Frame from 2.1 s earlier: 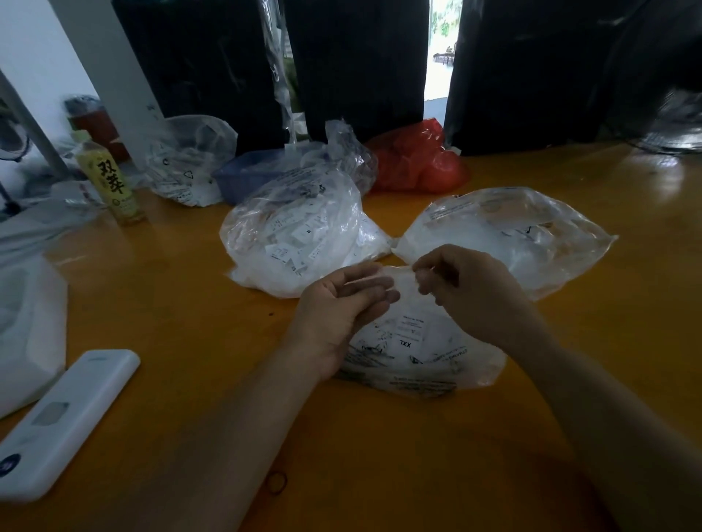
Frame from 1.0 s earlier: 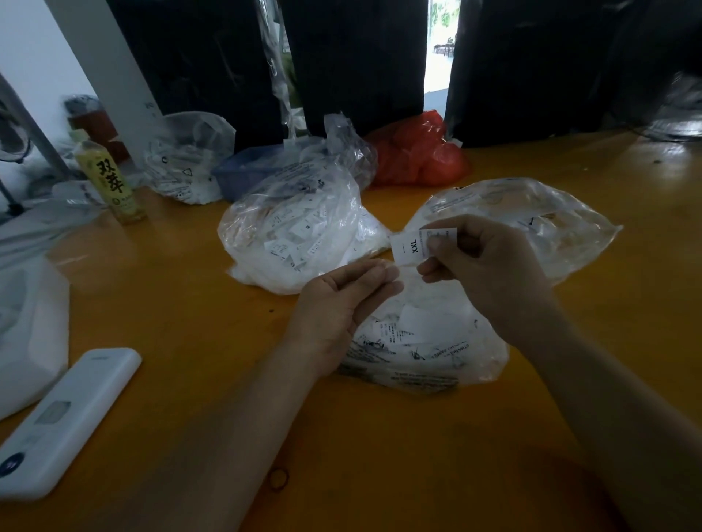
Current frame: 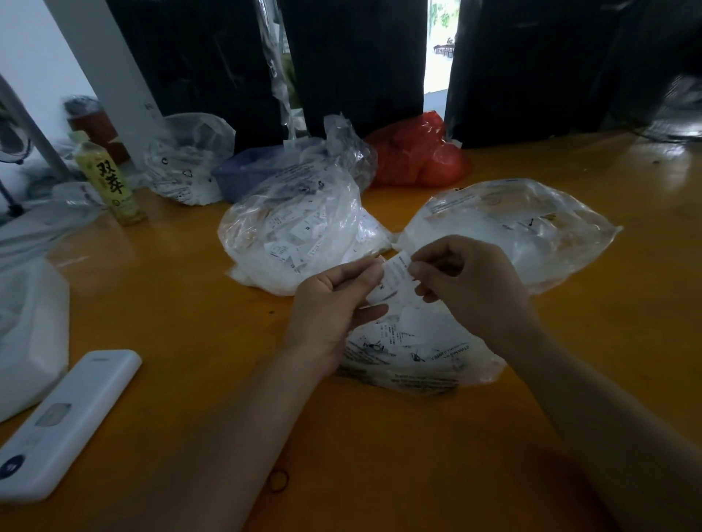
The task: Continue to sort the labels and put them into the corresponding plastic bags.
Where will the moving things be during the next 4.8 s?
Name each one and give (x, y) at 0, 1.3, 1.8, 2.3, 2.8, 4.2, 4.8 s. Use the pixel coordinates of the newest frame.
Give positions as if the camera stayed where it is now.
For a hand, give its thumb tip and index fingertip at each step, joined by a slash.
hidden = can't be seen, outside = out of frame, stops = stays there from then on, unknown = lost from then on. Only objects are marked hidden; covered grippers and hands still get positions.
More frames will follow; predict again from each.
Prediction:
white printed label: (428, 327) (428, 327) (428, 327) (428, 327) (428, 327) (425, 272) (445, 247)
small clear plastic pouch: hidden hidden (452, 250) (402, 279) (400, 264) (371, 278) (374, 279)
left hand: (382, 269)/(385, 261) (290, 224)/(305, 206) (397, 252)/(399, 250) (385, 275)/(392, 266) (369, 271)/(373, 269) (371, 274)/(371, 266) (374, 276)/(377, 271)
right hand: (414, 263)/(416, 259) (503, 229)/(512, 248) (465, 240)/(468, 245) (415, 277)/(416, 255) (450, 245)/(443, 245) (426, 260)/(427, 259) (436, 245)/(431, 242)

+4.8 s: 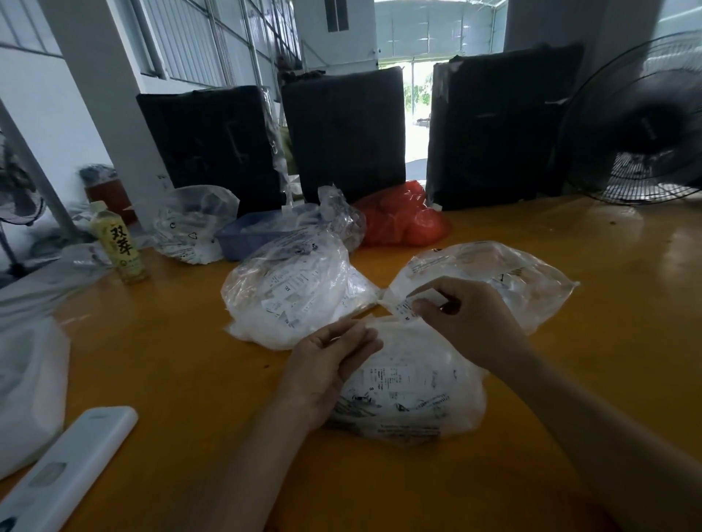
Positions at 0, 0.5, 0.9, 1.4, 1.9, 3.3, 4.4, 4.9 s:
white printed label: (422, 303) (407, 312) (400, 324) (385, 333) (371, 340) hidden hidden hidden
small clear plastic pouch: (362, 332) (365, 336) (367, 336) (376, 336) (369, 341) hidden hidden hidden
left hand: (361, 330)/(364, 325) (365, 332)/(370, 327) (367, 332)/(373, 327) (374, 328)/(373, 319) (370, 322)/(371, 316) (302, 306)/(318, 289) (327, 307)/(345, 301) (330, 309)/(347, 303)
right hand: (415, 301)/(410, 299) (409, 308)/(407, 303) (407, 316)/(403, 315) (395, 321)/(399, 300) (375, 337)/(380, 316) (445, 317)/(436, 300) (463, 296)/(473, 302) (481, 275)/(491, 265)

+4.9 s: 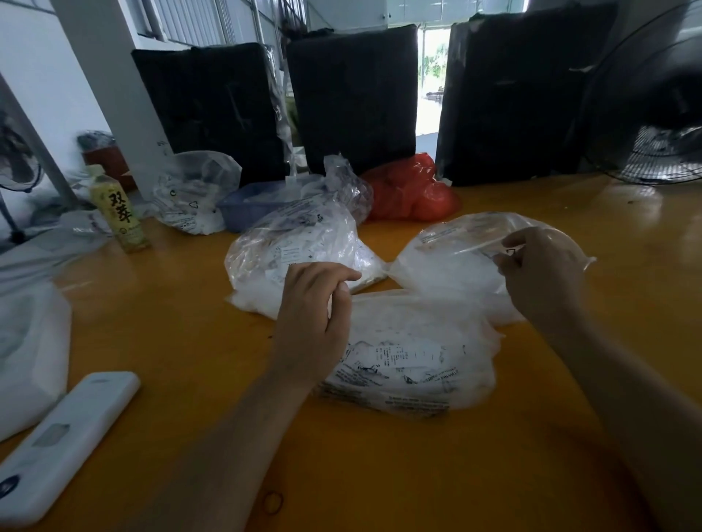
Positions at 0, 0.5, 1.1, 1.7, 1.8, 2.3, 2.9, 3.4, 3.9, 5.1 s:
white printed label: (411, 354) (411, 354) (411, 354) (411, 354) (411, 354) (411, 354) (411, 267) (408, 286) (399, 300) (380, 318)
small clear plastic pouch: (496, 255) (428, 269) (395, 288) (376, 298) (375, 298) (365, 305) (370, 295) (371, 293) (382, 303) (379, 318)
left hand: (337, 279)/(354, 274) (386, 292)/(388, 273) (369, 304)/(394, 291) (361, 290)/(368, 295) (358, 290)/(359, 292) (365, 291)/(366, 291) (373, 299)/(373, 288) (376, 296)/(373, 285) (373, 299)/(372, 290) (381, 296)/(384, 289)
right hand: (495, 250)/(505, 239) (452, 247)/(440, 255) (416, 297)/(408, 274) (400, 298)/(407, 307) (399, 298)/(409, 311) (410, 330)/(420, 327) (426, 268)/(425, 267) (424, 279)/(419, 275) (422, 292)/(414, 289) (400, 309)/(396, 299)

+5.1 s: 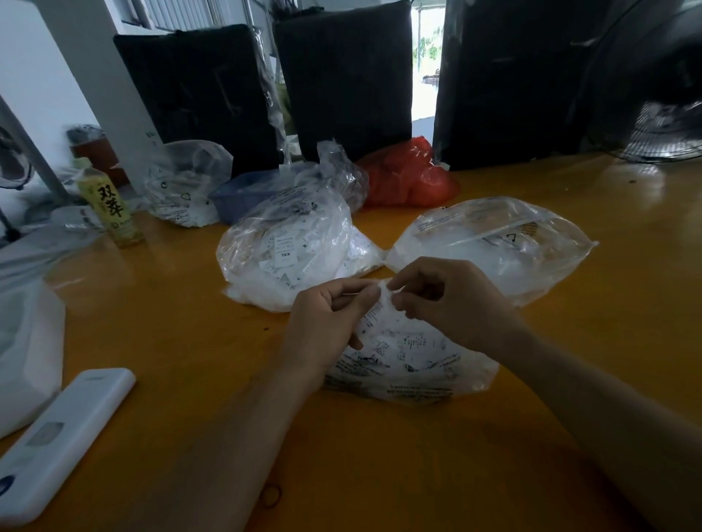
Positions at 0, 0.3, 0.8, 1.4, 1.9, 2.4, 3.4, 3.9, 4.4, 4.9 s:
white printed label: hidden (415, 342) (415, 342) (415, 342) (415, 342) (415, 342) (405, 331) (412, 287) (411, 256) (400, 281)
small clear plastic pouch: hidden hidden hidden hidden (398, 271) (388, 292) (360, 285) (363, 286) (368, 289) (369, 288)
left hand: (377, 284)/(380, 277) (333, 265)/(337, 242) (306, 267)/(319, 256) (304, 260)/(303, 234) (375, 260)/(394, 261) (391, 285)/(394, 286) (356, 278)/(359, 273) (360, 282)/(363, 274) (367, 283)/(371, 277) (370, 284)/(373, 279)
right hand: (397, 297)/(393, 287) (428, 254)/(422, 256) (473, 277)/(471, 280) (479, 248)/(489, 272) (419, 265)/(415, 287) (402, 275)/(404, 281) (394, 332)/(398, 314) (415, 287)/(423, 273) (422, 256)/(422, 268) (411, 277)/(414, 290)

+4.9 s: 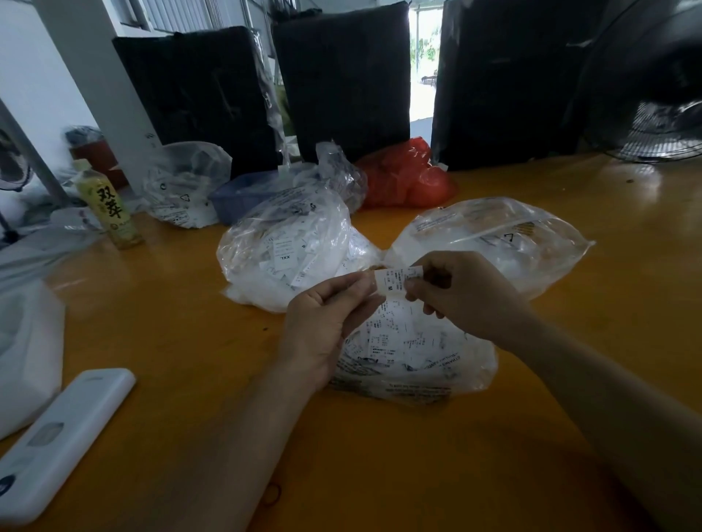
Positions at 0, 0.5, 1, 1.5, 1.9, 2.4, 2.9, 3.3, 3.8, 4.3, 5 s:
white printed label: (398, 281) (397, 286) (391, 291) (368, 308) hidden hidden hidden hidden hidden hidden hidden
small clear plastic pouch: (367, 287) (374, 290) (379, 297) (368, 305) hidden hidden hidden hidden hidden hidden hidden
small clear plastic pouch: hidden hidden hidden hidden hidden hidden hidden (394, 272) (384, 284) (381, 287) (365, 288)
left hand: (369, 284)/(372, 279) (367, 278)/(369, 275) (378, 286)/(378, 279) (370, 279)/(374, 276) (342, 267)/(341, 241) (299, 263)/(311, 256) (309, 253)/(312, 241) (387, 271)/(388, 257) (374, 287)/(369, 278) (364, 284)/(362, 279) (363, 286)/(365, 279)
right hand: (409, 277)/(412, 290) (410, 282)/(413, 295) (400, 288)/(402, 284) (377, 295)/(373, 285) (423, 249)/(418, 249) (466, 274)/(472, 260) (490, 241)/(495, 267) (414, 267)/(412, 294) (390, 289)/(393, 281) (406, 270)/(410, 285) (385, 344)/(392, 322)

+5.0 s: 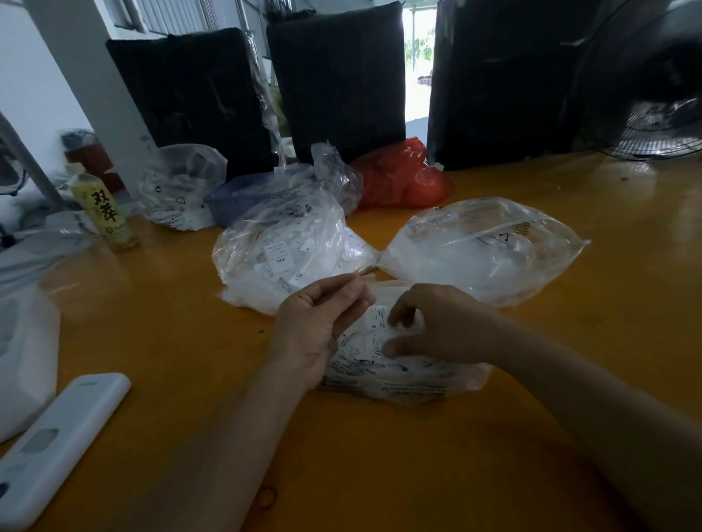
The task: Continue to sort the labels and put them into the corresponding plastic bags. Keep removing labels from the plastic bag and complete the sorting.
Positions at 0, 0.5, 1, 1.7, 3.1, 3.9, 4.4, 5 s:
white printed label: (377, 341) (405, 256) (394, 269) (377, 300) hidden hidden hidden hidden
small clear plastic pouch: (360, 290) (358, 289) (362, 286) (374, 297) hidden hidden hidden hidden
small clear plastic pouch: hidden hidden hidden hidden hidden (382, 266) (378, 288) (348, 284)
left hand: (358, 288)/(360, 280) (355, 282)/(360, 280) (356, 280)/(361, 276) (364, 283)/(363, 278) (296, 268)/(307, 279) (361, 257)/(381, 265) (362, 275)/(372, 275) (355, 280)/(356, 270)
right hand: (381, 345)/(388, 323) (423, 245)/(423, 243) (407, 260)/(410, 258) (382, 283)/(386, 273) (466, 280)/(466, 263) (411, 263)/(408, 286) (395, 273)/(407, 296) (478, 238)/(489, 241)

